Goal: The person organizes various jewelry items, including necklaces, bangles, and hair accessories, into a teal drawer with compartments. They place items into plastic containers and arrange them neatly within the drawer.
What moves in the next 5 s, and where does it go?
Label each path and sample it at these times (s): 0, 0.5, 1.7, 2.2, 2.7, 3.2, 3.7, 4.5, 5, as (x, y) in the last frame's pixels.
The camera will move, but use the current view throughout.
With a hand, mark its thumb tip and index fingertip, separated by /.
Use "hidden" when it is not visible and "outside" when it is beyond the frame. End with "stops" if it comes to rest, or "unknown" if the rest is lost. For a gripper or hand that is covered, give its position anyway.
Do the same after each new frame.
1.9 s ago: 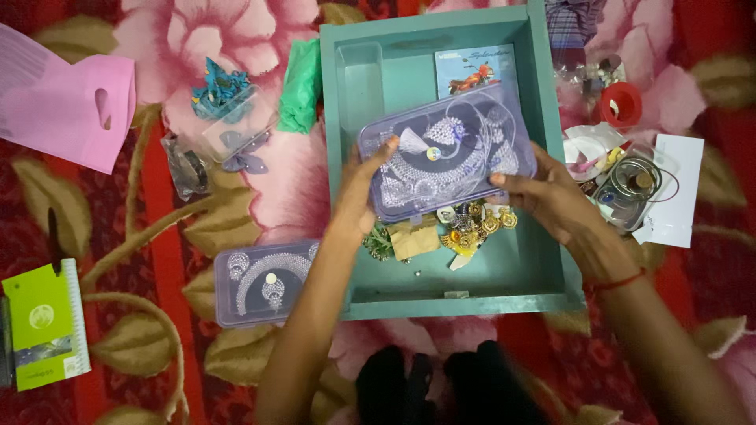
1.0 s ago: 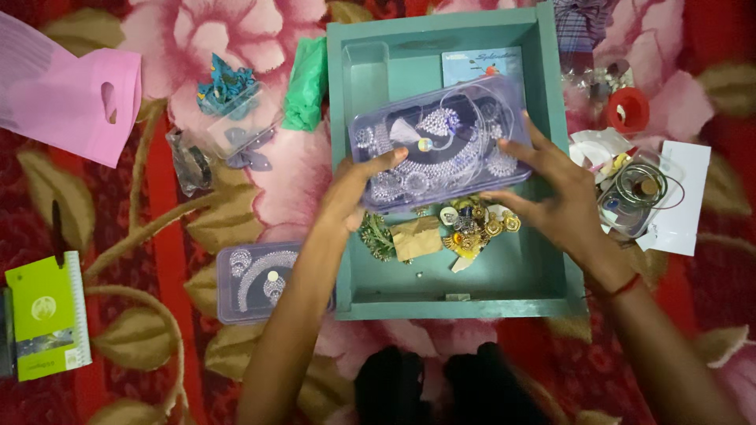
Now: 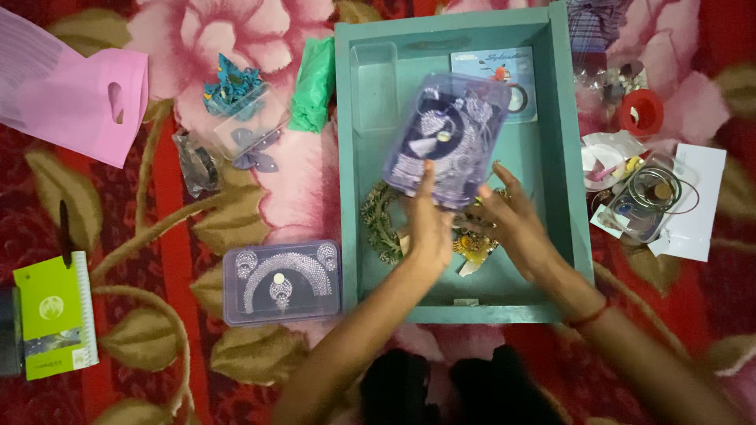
purple jewelry box with necklace and tassel cord: (449, 138) (454, 108) (437, 99) (437, 99) (441, 101) (445, 111) (435, 174) (408, 180) (410, 193)
green floral hair wreath: (382, 222) (382, 222) (398, 209) (460, 190) (511, 123) stops
brown paper packet: (428, 239) (428, 239) (428, 239) (428, 239) (428, 239) (428, 239) (428, 239) (428, 239) (470, 230)
left hand: (430, 166)/(430, 158) (437, 151)/(423, 154) (382, 204)/(383, 184) (449, 149)/(438, 128) (425, 148)/(400, 154) (422, 154)/(413, 156) (398, 211)/(378, 200) (380, 233)/(368, 219) (379, 245)/(370, 216)
right hand: (485, 191)/(494, 167) (489, 134)/(485, 116) (462, 184)/(459, 184) (491, 169)/(485, 163) (526, 90)/(528, 78) (397, 277)/(382, 272) (393, 287)/(371, 283) (446, 282)/(433, 285) (460, 247)/(453, 204)

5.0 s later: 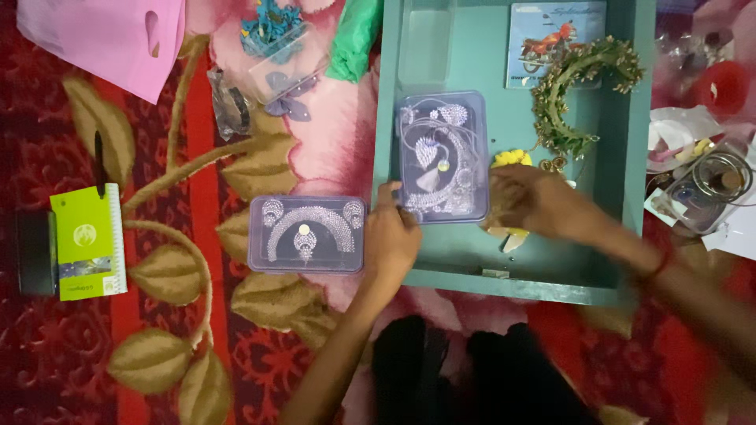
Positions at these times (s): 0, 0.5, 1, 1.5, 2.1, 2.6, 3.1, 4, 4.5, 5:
purple jewelry box with necklace and tassel cord: (442, 157) (429, 157) (433, 209) stops
purple jewelry box with silver necklace set: (307, 234) (307, 234) (307, 234) (308, 229) (277, 186) (464, 131) (475, 122) (476, 162) (485, 98) (463, 142)
brown paper packet: (506, 203) (487, 210) (498, 205) stops
left hand: (403, 210)/(396, 179) (451, 216)/(479, 160) (394, 173)/(389, 143) (284, 190)/(262, 176) (245, 106)/(241, 93) (384, 79)/(394, 70) (377, 93)/(392, 82) (413, 56)/(444, 85) (448, 146)/(441, 110) (403, 149)/(409, 118)
right hand: (491, 220)/(488, 173) (478, 234)/(486, 180) (473, 155)/(472, 127) (344, 237)/(342, 185) (331, 167)/(331, 137) (491, 98)/(559, 22) (480, 150)/(546, 36) (536, 140)/(531, 110) (550, 138)/(557, 101) (491, 146)/(487, 75)

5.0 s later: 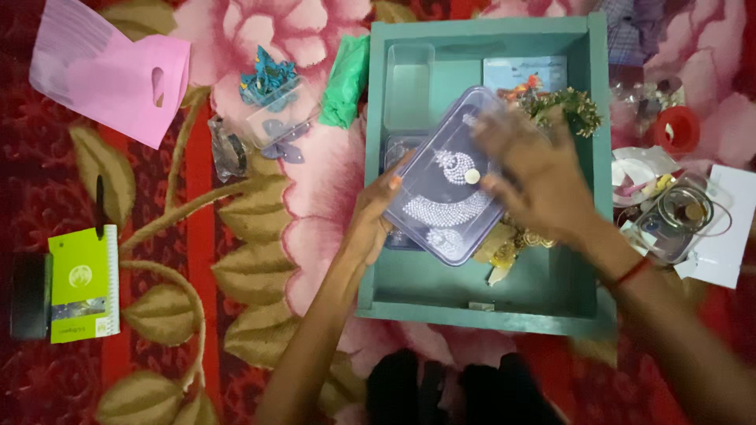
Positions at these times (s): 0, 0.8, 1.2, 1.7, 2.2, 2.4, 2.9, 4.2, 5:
purple jewelry box with silver necklace set: (455, 175) (467, 143) (480, 143) (470, 166) (467, 165) (466, 157) (449, 156) (470, 135) (488, 190)
purple checkered cloth: (634, 29) (636, 8) (549, 88) (540, 91) (521, 94) (447, 186) (554, 133) (566, 118) (566, 192)
left hand: (402, 183)/(405, 159) (392, 159)/(404, 154) (404, 141)/(422, 137) (395, 151)/(410, 145) (398, 147)/(409, 140) (397, 146)/(406, 138) (380, 150)/(384, 138) (476, 207)/(452, 165) (448, 208)/(448, 199)
right hand: (479, 180)/(473, 122) (612, 39)/outside (542, 98)/(560, 76) (523, 114)/(527, 86) (478, 145)/(472, 84) (425, 218)/(405, 169) (552, 134)/(527, 125) (561, 130)/(545, 116) (595, 158)/(549, 151)

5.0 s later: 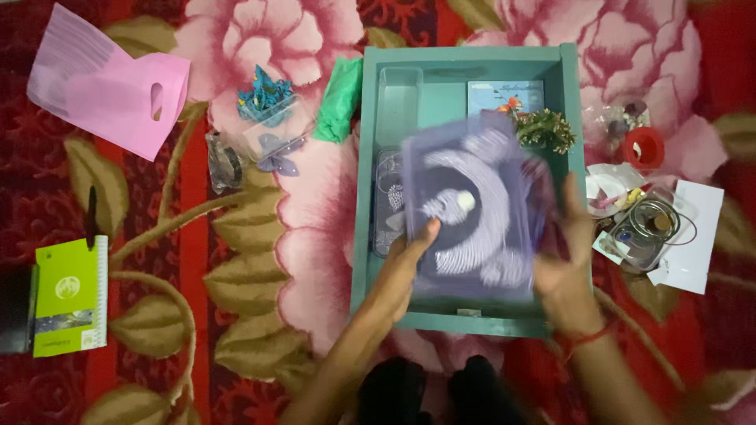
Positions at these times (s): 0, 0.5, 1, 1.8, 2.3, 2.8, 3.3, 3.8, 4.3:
purple jewelry box with necklace and tassel cord: (392, 201) (392, 201) (392, 201) (392, 201) (401, 198) (405, 197) (416, 249) stops
purple jewelry box with silver necklace set: (469, 207) (449, 190) (475, 232) (455, 202) (431, 188) (320, 142) (325, 132) (388, 124) (445, 136)
purple checkered cloth: (539, 207) (562, 155) (462, 150) (507, 126) (474, 120) (458, 151) (443, 179) (500, 131) (632, 124)
clear rectangular plastic tray: (399, 106) (399, 106) (399, 106) (399, 106) (399, 106) (399, 106) (399, 106) (464, 91) hidden
left hand: (433, 224)/(433, 218) (412, 199)/(414, 202) (450, 233)/(429, 227) (446, 221)/(420, 210) (391, 185)/(388, 196) (270, 149)/(281, 147) (280, 145)/(297, 147) (351, 128)/(355, 142) (438, 153)/(445, 165)
right hand: (562, 178)/(522, 172) (537, 184)/(522, 183) (451, 189)/(449, 160) (500, 157)/(502, 132) (481, 146)/(474, 128) (378, 258)/(380, 185) (441, 136)/(438, 169) (484, 115)/(504, 107) (652, 92)/(661, 86)

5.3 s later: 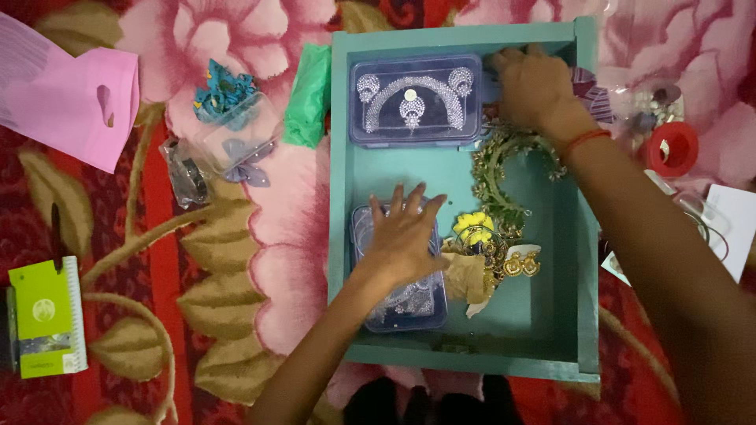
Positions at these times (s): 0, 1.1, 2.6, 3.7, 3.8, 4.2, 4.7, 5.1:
purple jewelry box with necklace and tassel cord: (399, 268) (403, 269) (413, 250) (420, 194) (419, 192) (424, 188) (421, 191) (417, 196)
green floral hair wreath: (508, 171) (488, 260) (516, 330) (519, 356) stops
purple checkered cloth: (588, 94) (573, 176) (574, 219) (580, 228) (579, 223) (568, 256) (711, 229) (661, 166)
blue motorcycle booklet: (491, 92) (480, 198) (489, 257) (491, 267) (491, 267) (505, 285) (603, 290) (680, 126)
left hand: (448, 267)/(443, 194) (425, 150)/(436, 128) (374, 293)/(469, 263) (442, 252)/(445, 158) (448, 246)/(446, 157) (446, 221)/(451, 161) (445, 222)/(446, 165) (440, 227)/(445, 176)
right hand: (490, 108)/(491, 62) (480, 180)/(489, 151) (484, 207)/(491, 196) (487, 235)/(494, 206) (490, 233)/(498, 209) (512, 241)/(511, 220) (657, 193)/(660, 163) (710, 114)/(712, 101)

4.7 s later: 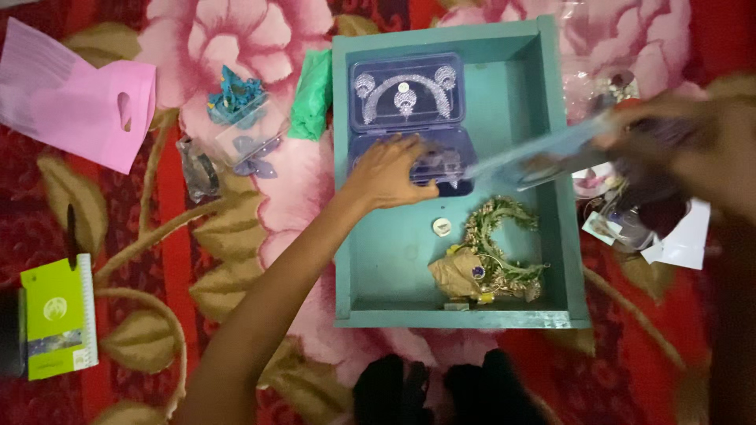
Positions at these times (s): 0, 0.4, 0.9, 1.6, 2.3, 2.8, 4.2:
purple checkered cloth: (656, 171) (623, 143) (624, 139) (470, 187) (370, 169) (643, 196) (600, 267)
blue motorcycle booklet: (546, 156) (617, 83) (600, 92) stops
left hand: (434, 191)/(432, 143) (429, 199)/(432, 152) (420, 212)/(418, 147) (419, 212)/(364, 147) (384, 206)/(337, 153) (431, 232)/(441, 221) (435, 238)/(440, 216)
right hand: (607, 142)/(608, 119) (655, 93)/(655, 82) (688, 89)/(719, 87) (450, 189)/(458, 172) (381, 193)/(367, 184) (659, 150)/(653, 171) (523, 243)/(520, 238)

